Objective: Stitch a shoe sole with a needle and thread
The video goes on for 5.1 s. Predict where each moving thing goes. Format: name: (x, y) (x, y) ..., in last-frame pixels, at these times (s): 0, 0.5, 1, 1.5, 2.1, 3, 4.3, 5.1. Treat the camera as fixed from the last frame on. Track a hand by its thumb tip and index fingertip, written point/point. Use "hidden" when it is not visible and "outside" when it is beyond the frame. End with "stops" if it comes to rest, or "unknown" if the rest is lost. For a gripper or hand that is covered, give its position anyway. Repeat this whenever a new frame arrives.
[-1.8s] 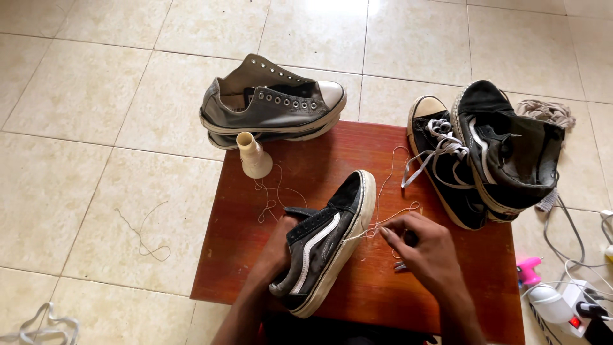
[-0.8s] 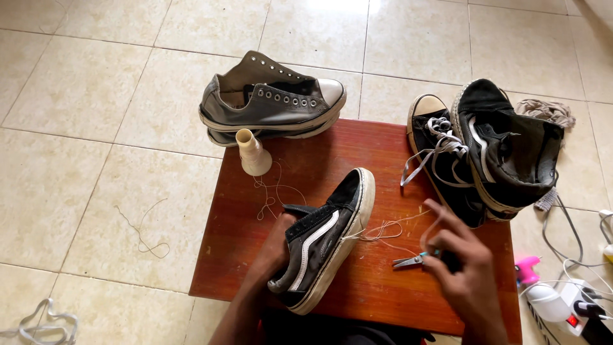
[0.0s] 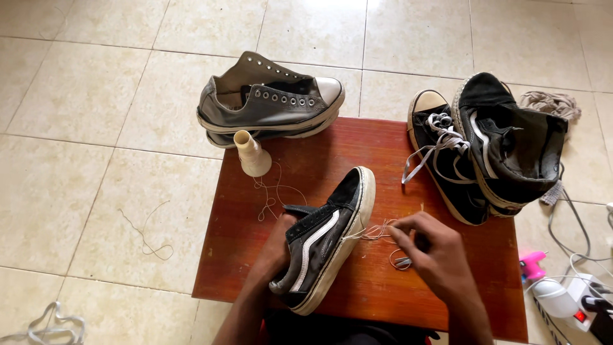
black low-top sneaker with white side stripe: (326, 240) (324, 241) (325, 242) (326, 241) (321, 240) (345, 249) (330, 240) (329, 238)
black-handled stitching awl: (420, 241) (493, 267) (430, 244) (424, 256) (423, 251) (428, 263) (430, 269) (435, 255)
white stitching thread: (379, 231) (386, 221) (384, 233) (379, 239) (327, 230) (345, 245) (366, 242) (374, 217)
left hand: (313, 234)/(306, 238) (312, 235)/(303, 240) (313, 235)/(306, 238) (318, 230)/(310, 243) (260, 223)/(257, 244) (323, 259)/(313, 260) (312, 242)/(296, 252) (308, 242)/(296, 244)
right hand: (389, 233)/(391, 237) (499, 255)/(494, 256) (398, 233)/(405, 219) (388, 253)/(396, 264) (395, 241)/(405, 262) (396, 254)/(398, 270) (400, 262)/(407, 281) (404, 243)/(406, 232)

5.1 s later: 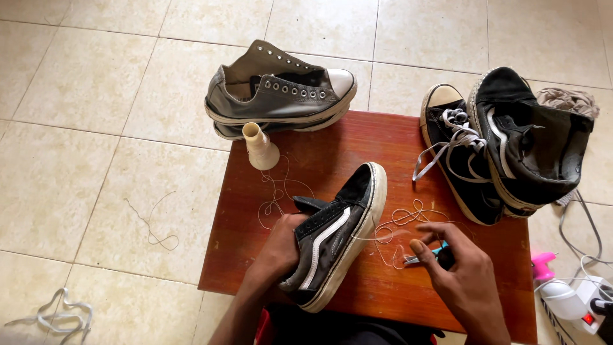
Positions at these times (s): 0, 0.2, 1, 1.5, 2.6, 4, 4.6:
black low-top sneaker with white side stripe: (336, 237) (339, 237) (341, 239) (345, 241) (368, 243) stops
black-handled stitching awl: (445, 258) (434, 254) (396, 265) (396, 266) (413, 266) stops
left hand: (314, 239)/(303, 241) (325, 247)/(327, 248) (332, 243)/(340, 231) (330, 246)/(338, 226) (348, 250)/(363, 242) (354, 307)/(346, 303) (368, 268)/(363, 268)
right hand: (414, 244)/(416, 233) (421, 244)/(407, 218) (374, 257)/(370, 242) (377, 258)/(372, 244) (392, 263)/(394, 260) stops

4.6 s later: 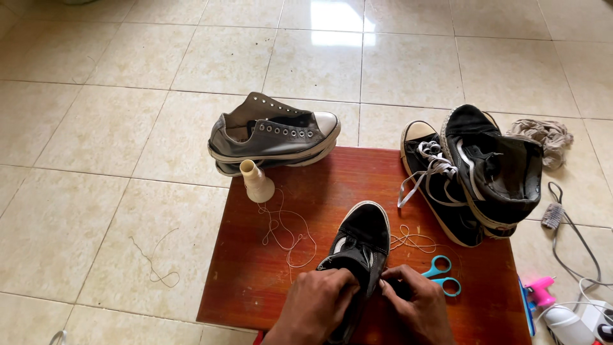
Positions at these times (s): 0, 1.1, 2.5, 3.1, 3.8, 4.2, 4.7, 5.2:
black low-top sneaker with white side stripe: (357, 263) (359, 264) (358, 263) (357, 263) (336, 265) (335, 266) (331, 264) (326, 264)
black-handled stitching awl: (399, 287) (398, 285) (415, 309) (412, 294) (420, 302) (415, 316) (377, 289) (415, 281)
white stitching thread: (406, 240) (406, 240) (393, 276) (387, 277) (380, 275) (372, 281) (378, 258) (370, 262)
left hand: (356, 288)/(352, 289) (368, 277)/(360, 266) (340, 279)/(344, 283) (336, 272)/(339, 279) (319, 258)/(305, 268) (320, 256)/(304, 264) (314, 252)/(299, 259) (310, 255)/(296, 251)
right hand: (380, 284)/(383, 282) (382, 282)/(381, 280) (383, 323)/(409, 313) (392, 282)/(397, 292) (401, 290)/(407, 303) (382, 312)/(386, 318) (361, 283)/(364, 269) (388, 275)/(392, 286)

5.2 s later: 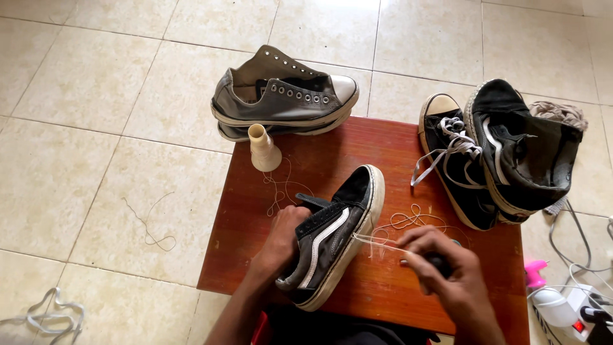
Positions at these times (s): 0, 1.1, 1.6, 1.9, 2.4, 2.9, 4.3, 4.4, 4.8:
black-handled stitching awl: (437, 264) (440, 283) (391, 254) (468, 282) (484, 288) (398, 235) (383, 243) stops
white stitching thread: (388, 241) (394, 235) (382, 235) (398, 241) (399, 242) (379, 235) (370, 238) stops
right hand: (408, 256)/(411, 267) (412, 277)/(412, 271) (368, 248)/(371, 254) (454, 261)/(445, 271) (454, 275)/(456, 287) (382, 228)/(381, 221) (359, 250)/(372, 247) (359, 252)/(372, 244) (369, 243)/(374, 243)

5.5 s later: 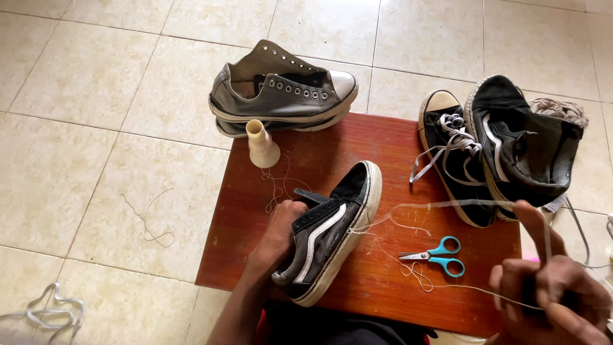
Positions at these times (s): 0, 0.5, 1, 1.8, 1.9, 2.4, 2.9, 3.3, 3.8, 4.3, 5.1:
black low-top sneaker with white side stripe: (330, 234) (332, 233) (331, 233) (329, 234) (330, 237) (331, 234) (333, 235) (335, 238) (342, 239) (339, 236) (334, 234)
black-handled stitching awl: (551, 295) (441, 266) (416, 235) (438, 249) (424, 256) (436, 268) (434, 249) (427, 249) (425, 252) (446, 261) (443, 264)
white stitching thread: (407, 218) (395, 246) (383, 236) (396, 253) (396, 253) (390, 249) (390, 239) (385, 241) (388, 244) stops
left hand: (320, 223)/(302, 221) (325, 224)/(302, 221) (316, 223)/(301, 224) (318, 223)/(301, 223) (321, 226)/(303, 223) (319, 222)/(302, 222) (295, 215)/(284, 218) (277, 213)/(260, 202) (321, 248)/(343, 228) (326, 236)/(314, 246) (326, 229)/(322, 240)
right hand: (550, 308)/(547, 306) (411, 263)/(425, 252) (386, 229)/(389, 229) (407, 237)/(419, 224) (386, 248)/(395, 236) (405, 260)/(414, 275) (412, 231)/(407, 238) (397, 233)/(392, 242) (392, 239)/(387, 248) (418, 245)/(413, 255) (422, 248)/(418, 261)

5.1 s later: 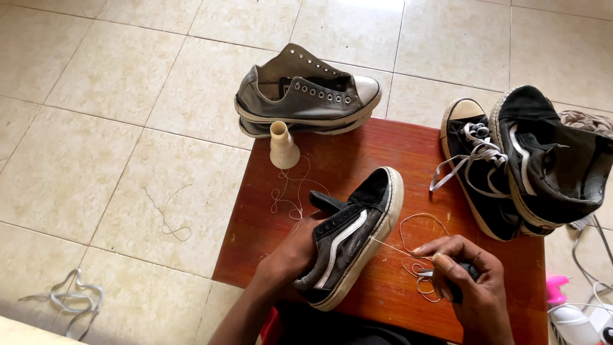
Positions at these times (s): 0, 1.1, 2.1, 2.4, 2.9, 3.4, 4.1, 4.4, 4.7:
black low-top sneaker with white side stripe: (351, 239) (352, 238) (389, 243) (393, 240) (364, 254) (358, 259) (366, 259) stops
black-handled stitching awl: (464, 276) (466, 259) (483, 279) (487, 283) (435, 291) (421, 286) (425, 288) stops
white stitching thread: (407, 252) (416, 243) (422, 267) (417, 259) stops
left hand: (343, 233)/(338, 244) (314, 239)/(311, 223) (431, 286)/(394, 248) (410, 265)/(398, 243) (355, 255)/(361, 253) (350, 259)/(363, 260) (359, 262)/(366, 261) stops
right hand: (442, 258)/(437, 271) (439, 239)/(441, 250) (462, 259)/(462, 266) (476, 264)/(472, 245) (413, 290)/(414, 267) (400, 278)/(399, 263) (404, 278)/(402, 267) (406, 278)/(404, 268) (409, 277)/(405, 269)

